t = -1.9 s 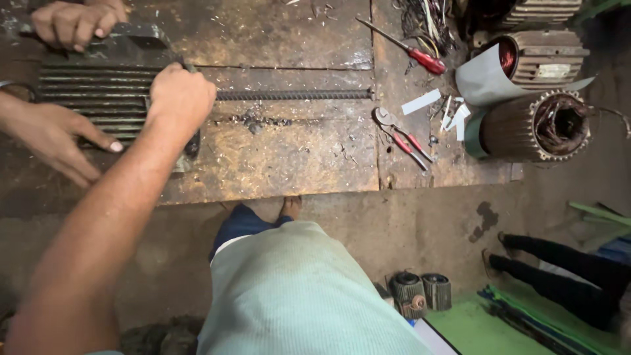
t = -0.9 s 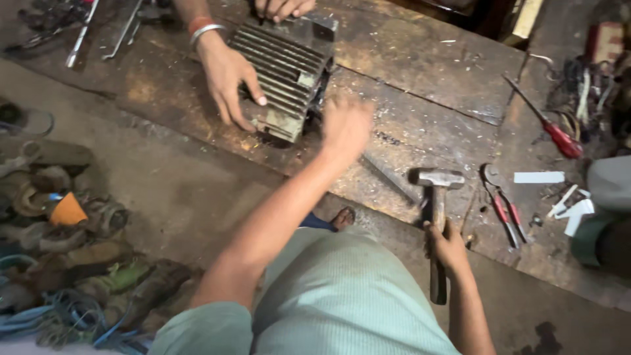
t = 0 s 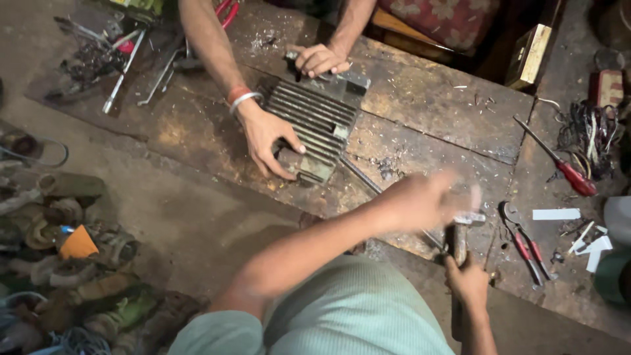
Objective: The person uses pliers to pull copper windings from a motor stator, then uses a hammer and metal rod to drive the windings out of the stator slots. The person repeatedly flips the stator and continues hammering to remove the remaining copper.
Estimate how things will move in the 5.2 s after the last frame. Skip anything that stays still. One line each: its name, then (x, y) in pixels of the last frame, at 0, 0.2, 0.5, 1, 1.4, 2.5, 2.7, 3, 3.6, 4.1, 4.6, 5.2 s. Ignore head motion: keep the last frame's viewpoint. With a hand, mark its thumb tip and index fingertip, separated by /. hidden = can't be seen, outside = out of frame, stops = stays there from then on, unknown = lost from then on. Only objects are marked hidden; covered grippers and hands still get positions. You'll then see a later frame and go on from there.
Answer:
wooden-handled hammer: (459, 247) (458, 249) (463, 254) (467, 247) (458, 247) outside outside (485, 303) (495, 320) (504, 334) outside outside
ribbed metal rod: (385, 197) (385, 197) (385, 197) (402, 224) (416, 168) (423, 169) (421, 169) (396, 166) (423, 163) (412, 155) (405, 160) (400, 147)
left hand: (446, 175)/(454, 191) (426, 170)/(433, 210) (452, 118)/(485, 179) (421, 251)/(425, 245) (472, 212)/(464, 201) (442, 185)/(440, 180) (440, 184)/(437, 179) (425, 182)/(421, 179) (443, 172)/(442, 169) (434, 165)/(435, 162) (427, 174)/(429, 171) (422, 159)/(423, 156)

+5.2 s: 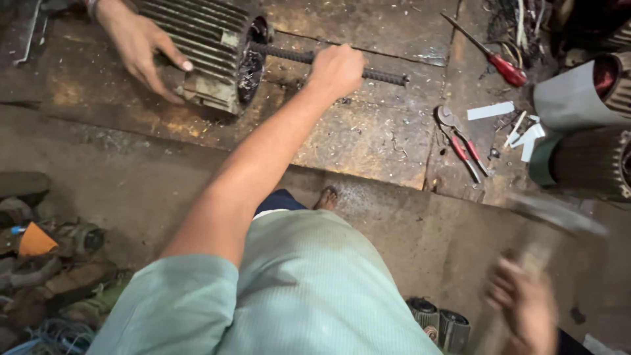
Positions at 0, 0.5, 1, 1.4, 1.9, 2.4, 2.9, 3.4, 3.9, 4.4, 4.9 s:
wooden-handled hammer: (534, 256) (424, 192) (516, 235) (505, 197) (477, 208) (371, 161) (452, 181) (343, 155) (424, 165) (359, 144) (382, 144)
ribbed metal rod: (320, 61) (319, 70) (303, 73) (303, 76) (290, 75) (280, 67) (276, 71) (264, 57) (251, 85) stops
left hand: (352, 74)/(353, 71) (348, 79)/(347, 78) (339, 88)/(337, 86) (340, 86)/(339, 89) (327, 87)/(326, 89) (319, 79)/(316, 76) (311, 82)/(313, 84) (302, 63)/(302, 66) (280, 156)/(279, 138) (216, 216)/(209, 208) (184, 172)/(181, 166)
right hand: (509, 256)/(498, 250) (458, 181)/(460, 170) (497, 249)/(489, 243) (506, 193)/(499, 185) (461, 221)/(461, 217) (370, 181)/(366, 174) (430, 195)/(432, 192) (344, 169)/(342, 162) (421, 156)/(416, 162) (358, 147)/(355, 150) (378, 165)/(396, 159)

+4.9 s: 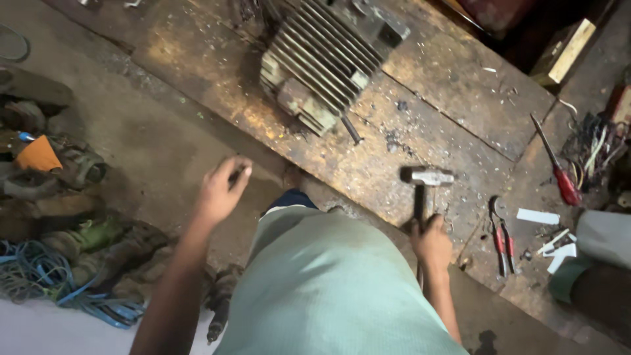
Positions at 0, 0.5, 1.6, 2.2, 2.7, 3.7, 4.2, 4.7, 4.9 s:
green finned motor stator: (323, 64) (323, 64) (323, 64) (323, 64) (323, 64) (354, 91) (363, 127) (372, 124) (378, 127)
wooden-handled hammer: (426, 205) (427, 209) (438, 192) (438, 192) (438, 192) (438, 192) (438, 192) (434, 191) (443, 206)
left hand: (249, 172)/(246, 164) (251, 93)/(245, 82) (252, 68)/(245, 65) (268, 30)/(221, 6) (288, 17)/(266, 13) (349, 72)/(321, 57) (401, 182)/(390, 147) (401, 181)/(389, 148) (410, 187)/(400, 153)
right hand: (414, 222)/(432, 223) (414, 224)/(439, 221) (373, 135)/(368, 130) (403, 161)/(386, 166) (409, 156)/(405, 154) (390, 78)/(410, 74) (404, 182)/(421, 167) (420, 209)/(429, 184) (433, 229)/(444, 202)

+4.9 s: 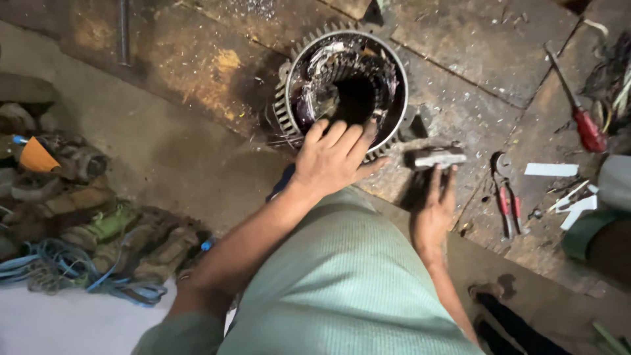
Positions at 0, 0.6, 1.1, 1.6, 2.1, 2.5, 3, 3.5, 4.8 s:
green finned motor stator: (343, 91) (351, 99) (352, 97) (351, 101) (352, 99) (351, 99) (350, 104) (350, 102) (351, 94)
left hand: (388, 158)/(372, 120) (307, 162)/(310, 138) (323, 156)/(307, 153) (320, 161)/(298, 159) (319, 161)/(303, 158) (317, 161)/(300, 158) (313, 168)/(296, 162) (313, 166)/(297, 160) (319, 130)/(303, 121)
right hand: (430, 194)/(440, 163) (421, 181)/(454, 169) (421, 187)/(456, 175) (420, 195)/(458, 187) (419, 195)/(459, 190) (420, 196)/(456, 192) (418, 195)/(454, 188) (417, 195)/(456, 190) (417, 192)/(452, 184)

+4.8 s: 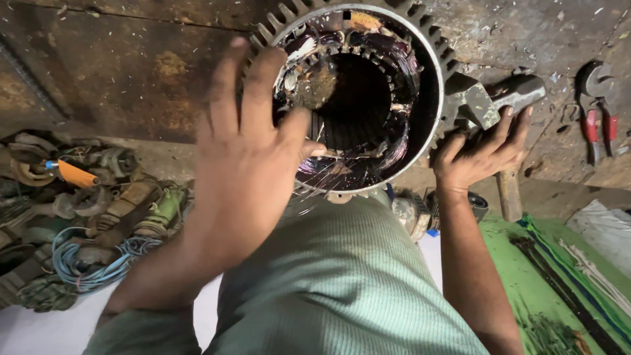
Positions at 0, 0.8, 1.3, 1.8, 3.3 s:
green finned motor stator: (347, 97) (347, 97) (347, 97) (347, 97) (339, 83)
left hand: (315, 141)/(288, 138) (190, 55)/(213, 46) (132, 131)/(108, 115) (327, 211)/(304, 190) (387, 164)/(347, 131)
right hand: (463, 130)/(514, 109) (462, 130)/(516, 109) (465, 123)/(514, 100) (460, 110)/(512, 85) (483, 80)/(480, 66)

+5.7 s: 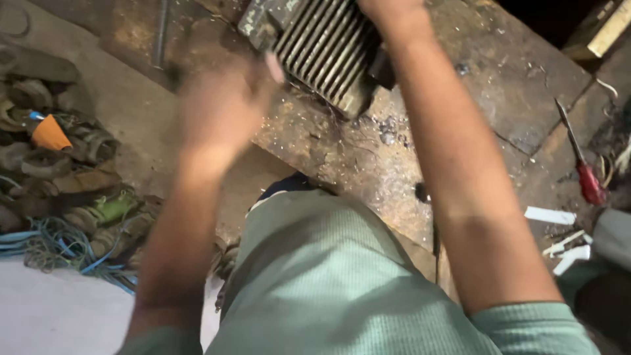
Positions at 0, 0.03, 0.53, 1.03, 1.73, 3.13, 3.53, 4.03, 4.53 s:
green finned motor stator: hidden hidden (340, 47) (350, 90) (354, 153) (369, 128) (369, 132) (369, 136) (365, 143)
left hand: (282, 63)/(259, 64) (267, 29)/(245, 32) (320, 4)/outside (336, 111)/(283, 70) (330, 216)/(305, 193) (322, 183)/(321, 179) (323, 197)/(317, 192) (326, 207)/(319, 204) (316, 205)/(312, 208)

